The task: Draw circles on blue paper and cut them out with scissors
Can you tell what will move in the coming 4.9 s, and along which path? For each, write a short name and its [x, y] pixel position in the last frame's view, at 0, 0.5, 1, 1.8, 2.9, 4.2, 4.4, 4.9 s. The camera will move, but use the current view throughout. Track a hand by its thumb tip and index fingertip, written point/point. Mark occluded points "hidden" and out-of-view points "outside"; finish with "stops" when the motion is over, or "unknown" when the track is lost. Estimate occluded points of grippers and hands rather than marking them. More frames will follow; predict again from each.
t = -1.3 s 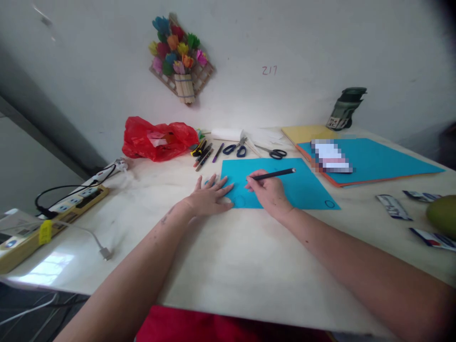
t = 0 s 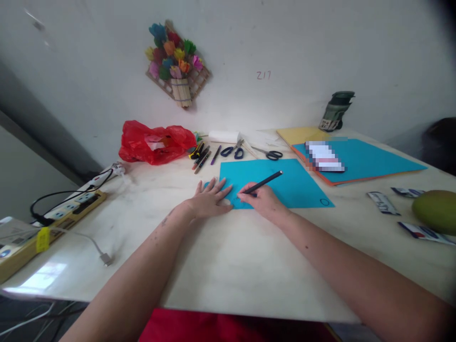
black pen: [261, 183] [259, 181] [255, 182] stops

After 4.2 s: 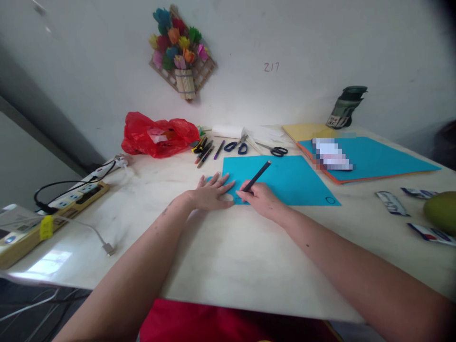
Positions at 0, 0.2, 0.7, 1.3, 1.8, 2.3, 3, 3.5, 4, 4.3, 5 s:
black pen: [256, 177] [257, 176] [256, 177] [269, 172] [260, 176] stops
right hand: [237, 192]/[240, 196] [237, 192]/[240, 196] [238, 193]/[240, 198] [247, 181]/[247, 185] [239, 192]/[242, 196] stops

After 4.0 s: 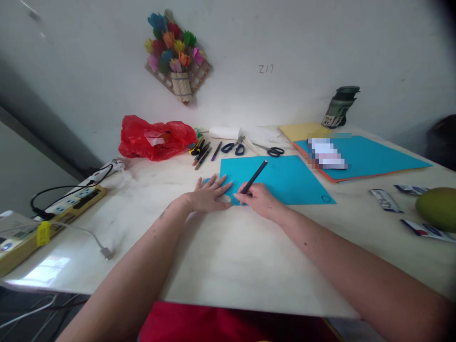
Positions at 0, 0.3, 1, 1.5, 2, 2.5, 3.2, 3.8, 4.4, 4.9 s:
black pen: [254, 178] [254, 178] [255, 176] [255, 176] [255, 176] [259, 175] [256, 176] [263, 172] [264, 173] [269, 173]
right hand: [235, 194]/[238, 199] [235, 194]/[238, 198] [237, 193]/[239, 198] [237, 193]/[241, 198] [238, 194]/[242, 199] [240, 190]/[243, 196] [238, 192]/[240, 197] [244, 185]/[248, 192] [246, 188]/[249, 191] [248, 184]/[249, 187]

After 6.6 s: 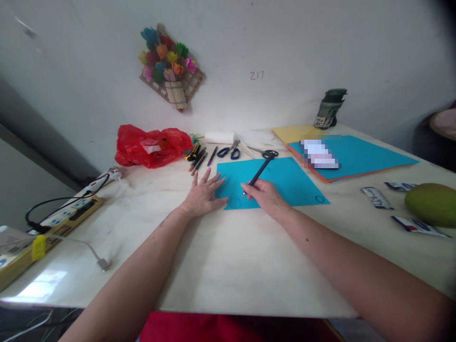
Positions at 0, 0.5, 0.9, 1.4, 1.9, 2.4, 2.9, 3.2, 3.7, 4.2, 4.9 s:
black pen: [259, 174] [258, 176] [258, 175] [260, 174] [261, 174] [257, 177] [254, 177] [255, 177] [254, 177] [252, 180] [250, 180]
left hand: [228, 201]/[227, 179] [228, 202]/[227, 179] [230, 204]/[227, 179] [232, 198]/[226, 175] [233, 197]/[226, 175] [232, 206]/[234, 185] [232, 210]/[236, 188] [232, 210]/[237, 189] [230, 208]/[233, 185] unknown
right hand: [243, 184]/[245, 193] [242, 189]/[244, 192] [242, 190]/[243, 193] [243, 187]/[244, 191] [244, 185]/[245, 190] [239, 195]/[240, 197] [238, 195]/[240, 198] [239, 195]/[240, 198] [238, 195]/[241, 199] [237, 198]/[240, 201] [237, 200]/[240, 204]

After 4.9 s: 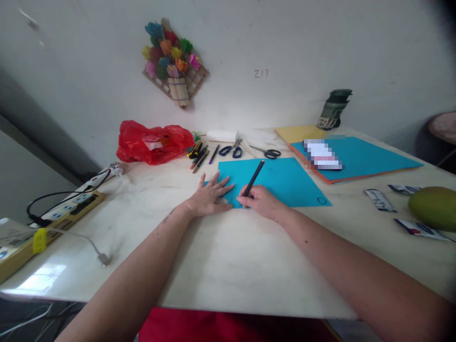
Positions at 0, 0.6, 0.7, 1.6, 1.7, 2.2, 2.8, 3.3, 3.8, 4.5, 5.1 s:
black pen: [253, 179] [253, 179] [253, 179] [254, 178] [254, 179] [254, 178] [254, 179] [263, 176] [267, 184] [275, 177] [273, 178]
small blue paper circle: [206, 183] [206, 183] [206, 183] [206, 183] [206, 183] [206, 183] [206, 183] hidden hidden [215, 189] [218, 190]
right hand: [238, 198]/[242, 203] [238, 199]/[241, 203] [238, 199]/[241, 203] [238, 197]/[241, 201] [239, 197]/[242, 200] [240, 196]/[243, 200] [240, 196]/[243, 199] [244, 187]/[245, 192] [246, 184]/[243, 187] [253, 178]/[250, 180] [252, 180]/[249, 181]

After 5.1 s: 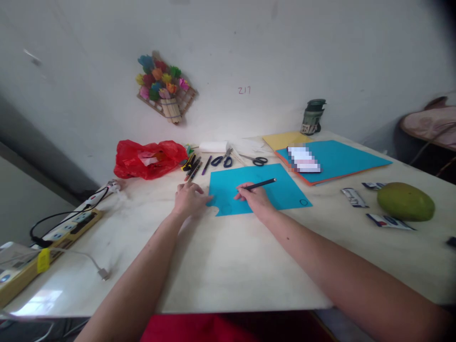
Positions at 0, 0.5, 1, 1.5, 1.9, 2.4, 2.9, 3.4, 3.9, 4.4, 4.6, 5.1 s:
black pen: [258, 185] [258, 185] [257, 186] [257, 186] [256, 185] [255, 181] [256, 178] [255, 180] [261, 183] [264, 175] [261, 173] [265, 172]
small blue paper circle: [209, 199] [211, 199] [214, 197] [217, 198] [218, 199] [219, 200] [219, 199] [218, 199] [227, 193] [235, 196] [235, 196] [220, 185]
left hand: [214, 197]/[204, 195] [214, 196]/[206, 197] [215, 192]/[212, 198] [218, 195]/[215, 199] [219, 197]/[216, 201] [219, 197]/[217, 201] [219, 197]/[217, 201] [217, 197]/[216, 201] [229, 191]/[225, 191] [239, 195]/[233, 197] [239, 193]/[234, 198] [221, 181]/[218, 187]
right hand: [239, 188]/[237, 189] [238, 189]/[237, 190] [238, 189]/[236, 190] [238, 190]/[236, 191] [237, 190]/[235, 190] [236, 187]/[235, 193] [238, 184]/[236, 191] [236, 188]/[235, 192] [239, 187]/[237, 189] [241, 178]/[241, 183] [239, 180]/[240, 184] [246, 179]/[246, 183]

